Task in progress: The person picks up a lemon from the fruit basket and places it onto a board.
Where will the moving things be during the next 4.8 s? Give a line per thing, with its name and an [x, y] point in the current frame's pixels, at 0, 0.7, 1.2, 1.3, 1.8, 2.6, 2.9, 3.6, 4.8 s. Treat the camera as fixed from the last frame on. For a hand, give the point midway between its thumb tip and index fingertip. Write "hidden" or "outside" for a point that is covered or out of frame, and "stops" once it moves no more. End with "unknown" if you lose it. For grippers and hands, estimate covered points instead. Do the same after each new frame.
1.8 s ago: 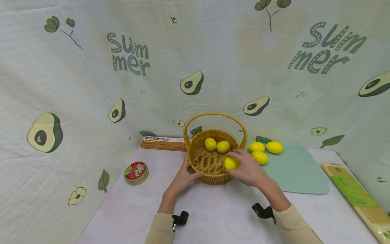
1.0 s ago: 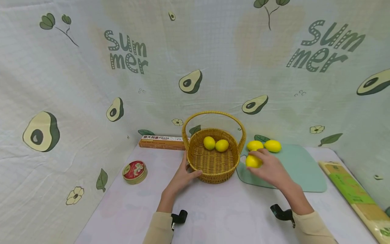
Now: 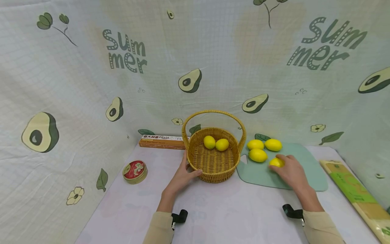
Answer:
right hand: [277, 163] [279, 158] [279, 155] [279, 154] [282, 152] [269, 151] [258, 153] [237, 153] [219, 144]

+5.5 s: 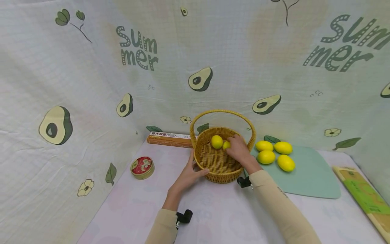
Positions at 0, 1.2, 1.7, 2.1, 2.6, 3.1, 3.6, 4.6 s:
yellow lemon: [227, 145] [226, 151] [226, 154] [230, 154] [238, 157] [253, 162] [265, 170] [268, 168]
right hand: [229, 145] [225, 151] [224, 155] [228, 155] [236, 158] [252, 162] [266, 171] [272, 167]

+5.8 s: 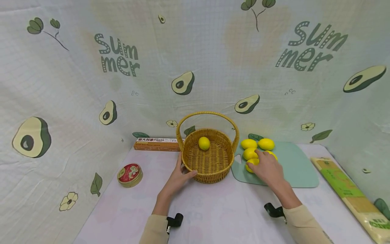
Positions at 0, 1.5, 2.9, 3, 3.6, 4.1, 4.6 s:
yellow lemon: [204, 144] [204, 144] [203, 145] [203, 145] [202, 149] [201, 155] [201, 159]
right hand: [255, 159] [217, 158] [205, 147] [204, 147] [202, 149] [201, 158] [200, 162]

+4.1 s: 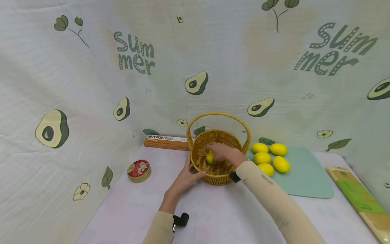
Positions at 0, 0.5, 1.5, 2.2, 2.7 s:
yellow lemon: [210, 157] [210, 160] [217, 166] [225, 164] [235, 165]
right hand: [210, 159] [209, 163] [216, 168] [223, 166] [232, 168]

